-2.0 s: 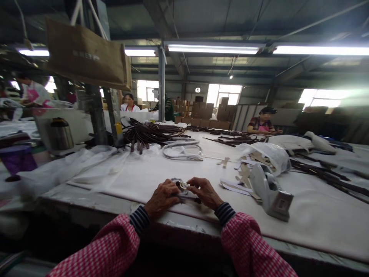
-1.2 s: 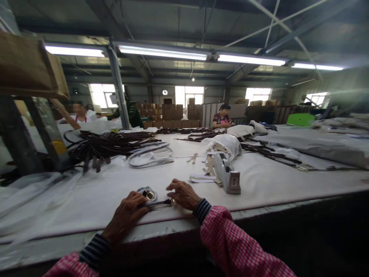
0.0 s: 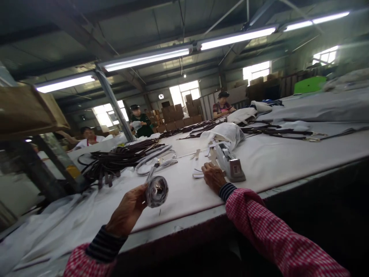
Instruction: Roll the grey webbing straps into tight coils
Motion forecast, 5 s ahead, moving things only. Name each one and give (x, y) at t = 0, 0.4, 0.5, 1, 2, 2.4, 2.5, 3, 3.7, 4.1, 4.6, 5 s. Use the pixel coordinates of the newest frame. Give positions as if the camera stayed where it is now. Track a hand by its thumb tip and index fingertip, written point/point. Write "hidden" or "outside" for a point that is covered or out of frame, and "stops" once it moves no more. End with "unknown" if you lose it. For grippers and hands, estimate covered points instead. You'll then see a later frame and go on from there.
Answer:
coiled grey webbing strap with metal clasps: (157, 192) (159, 194) (158, 194) (159, 199) (159, 195) (165, 196) (166, 197) (169, 198) (170, 200) (166, 193) stops
small white paper strip: hidden (198, 168) (191, 169) (162, 195) (162, 194) hidden hidden hidden hidden hidden hidden hidden
left hand: (151, 184)/(155, 187) (154, 186)/(158, 188) (153, 185)/(157, 188) (159, 191)/(162, 199) (161, 183)/(163, 191) (174, 202)/(173, 206) (174, 202)/(173, 206) (169, 197)/(169, 192) (171, 192)/(171, 193) (173, 203)/(174, 204) stops
right hand: (206, 172)/(204, 173) (201, 169)/(201, 173) (194, 174)/(195, 179) (161, 201)/(160, 206) (173, 199)/(167, 200) (175, 210)/(175, 210) (175, 210)/(175, 211) (176, 201)/(174, 206) (172, 199)/(174, 201) (173, 199)/(172, 201) (172, 198)/(171, 201) (174, 198)/(174, 201)

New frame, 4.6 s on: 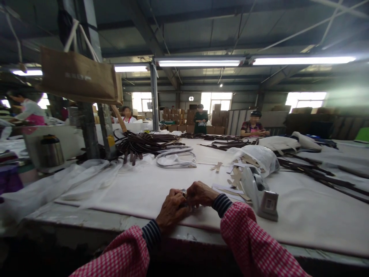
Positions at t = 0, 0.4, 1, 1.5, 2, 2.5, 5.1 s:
coiled grey webbing strap with metal clasps: (184, 195) (185, 195) (187, 195) (190, 201) (189, 201) (189, 202) hidden
right hand: (190, 203)/(188, 205) (193, 204)/(192, 207) (191, 207)/(189, 208) (195, 218)/(193, 218) (195, 217)/(193, 218) (195, 216)/(193, 218) (278, 198)/(276, 204)

